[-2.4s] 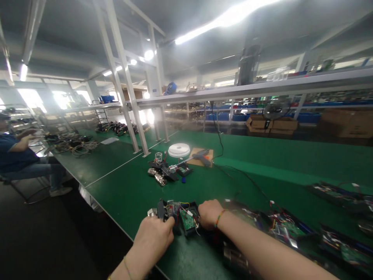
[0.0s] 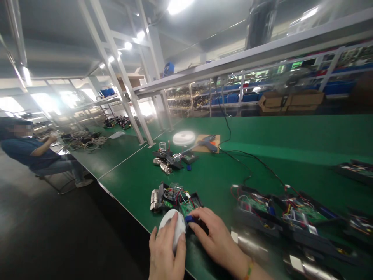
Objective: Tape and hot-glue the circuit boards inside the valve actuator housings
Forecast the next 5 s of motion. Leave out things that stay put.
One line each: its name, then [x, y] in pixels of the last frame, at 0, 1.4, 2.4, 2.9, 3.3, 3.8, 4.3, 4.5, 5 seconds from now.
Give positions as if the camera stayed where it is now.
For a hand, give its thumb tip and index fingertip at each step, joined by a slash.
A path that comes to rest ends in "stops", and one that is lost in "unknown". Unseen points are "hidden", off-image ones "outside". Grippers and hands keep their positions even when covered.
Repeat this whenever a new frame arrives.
white tape roll: [173, 228] [167, 223] [170, 226] [169, 224] [170, 220] stops
left hand: [179, 235]/[178, 214] [182, 226]/[168, 211] [177, 228]/[166, 212] [182, 229]/[163, 205] [193, 236]/[176, 204] [183, 225]/[179, 202] [182, 221]/[174, 200] [183, 224]/[176, 204] [182, 226]/[171, 208]
right hand: [191, 222]/[188, 222] [193, 207]/[190, 208] [190, 217]/[187, 218] [194, 210]/[189, 211] [192, 214]/[188, 215] [192, 215]/[188, 217] [195, 218]/[189, 217] [195, 217]/[189, 215] [192, 220]/[191, 222]

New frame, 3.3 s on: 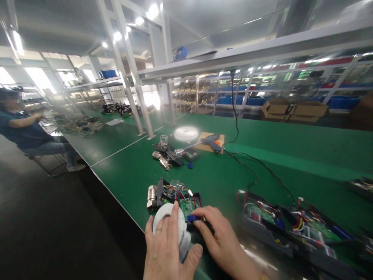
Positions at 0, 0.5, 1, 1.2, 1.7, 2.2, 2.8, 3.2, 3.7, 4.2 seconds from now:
left hand: [194, 244]/[178, 207] [183, 229]/[181, 204] [183, 225]/[176, 202] [183, 228]/[177, 205] [183, 231]/[173, 211] [180, 232]/[173, 215] [176, 232]/[177, 206] [174, 231]/[178, 204] [179, 230]/[179, 204] [175, 228]/[169, 207]
right hand: [196, 220]/[190, 220] [196, 221]/[191, 223] [199, 225]/[193, 224] [199, 224]/[193, 222] [196, 227]/[195, 229] [199, 217]/[199, 222] [197, 221]/[193, 221] [197, 223]/[192, 223] [195, 226]/[193, 228] [199, 215]/[196, 218]

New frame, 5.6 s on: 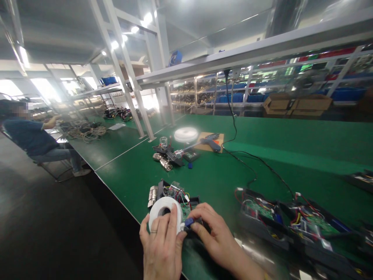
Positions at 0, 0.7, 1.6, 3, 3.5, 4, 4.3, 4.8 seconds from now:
white tape roll: [166, 217] [167, 218] [162, 223] [159, 225] [135, 244] [138, 240] [132, 247] [130, 245]
strip of white tape backing: hidden hidden hidden hidden [167, 273] outside outside outside
left hand: [178, 229]/[176, 207] [177, 232]/[178, 209] [174, 235]/[173, 211] [172, 238]/[170, 214] [151, 251]/[128, 230] [138, 254]/[124, 223] [137, 266]/[116, 232] [132, 257]/[121, 225]
right hand: [192, 222]/[188, 225] [187, 228]/[186, 232] [197, 209]/[194, 214] [185, 232]/[186, 240] [197, 216]/[199, 226] [165, 256]/[171, 262] [157, 261]/[170, 256] [187, 227]/[179, 226]

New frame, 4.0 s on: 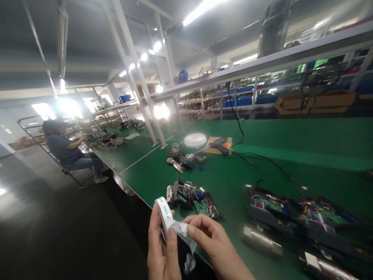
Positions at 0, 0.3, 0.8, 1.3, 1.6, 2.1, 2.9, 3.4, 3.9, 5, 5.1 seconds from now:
white tape roll: [165, 218] [162, 221] [159, 224] [167, 221] [169, 222] [174, 227] [184, 208] [187, 202] [187, 201] [181, 213] [180, 214]
strip of white tape backing: [188, 246] [188, 253] [178, 253] [181, 248] [183, 251] hidden hidden hidden hidden hidden hidden
left hand: [168, 225]/[153, 208] [168, 231]/[149, 212] [161, 231]/[150, 210] [172, 234]/[165, 210] [178, 231]/[168, 210] [179, 242]/[173, 215] [191, 220]/[188, 205] [194, 212]/[194, 198] [196, 211]/[194, 197] [200, 220]/[188, 201] [198, 219]/[187, 201]
right hand: [187, 226]/[191, 235] [181, 230]/[190, 231] [202, 209]/[195, 213] [203, 192]/[201, 189] [204, 192]/[202, 193] [201, 198]/[197, 198] [207, 207]/[206, 208] [208, 209]/[205, 209] [207, 209]/[204, 208] [207, 204]/[202, 205] [206, 208]/[201, 209]

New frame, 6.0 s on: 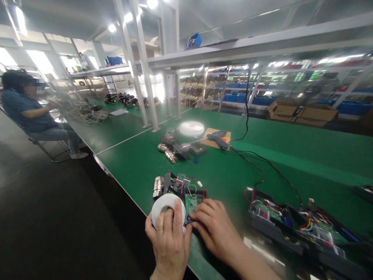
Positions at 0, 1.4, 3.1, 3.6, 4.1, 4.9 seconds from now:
white tape roll: [168, 214] [164, 226] outside outside outside [146, 182]
strip of white tape backing: hidden [170, 256] [119, 216] outside outside hidden
left hand: [186, 221]/[178, 202] [168, 247]/[156, 207] outside outside outside [157, 183]/[152, 169]
right hand: [193, 222]/[189, 222] [183, 264]/[177, 245] [99, 188]/[104, 185] outside outside/[108, 271] [190, 225]/[187, 219]

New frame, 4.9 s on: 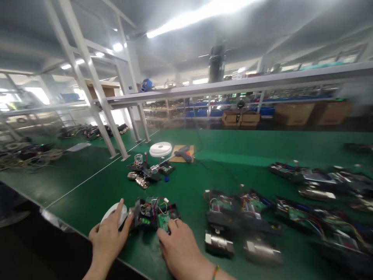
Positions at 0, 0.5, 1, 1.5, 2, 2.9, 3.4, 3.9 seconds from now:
white tape roll: [115, 217] [139, 221] [164, 226] [134, 171] [147, 168] [132, 194] [138, 178] [150, 179]
black valve actuator housing with circuit board: [156, 214] [169, 209] [177, 207] [185, 204] stops
black valve actuator housing with circuit board: [152, 174] [152, 174] [152, 174] [152, 174] [160, 173] [155, 197] [153, 196] [163, 188]
right hand: [163, 244]/[161, 238] [186, 211]/[187, 210] unknown

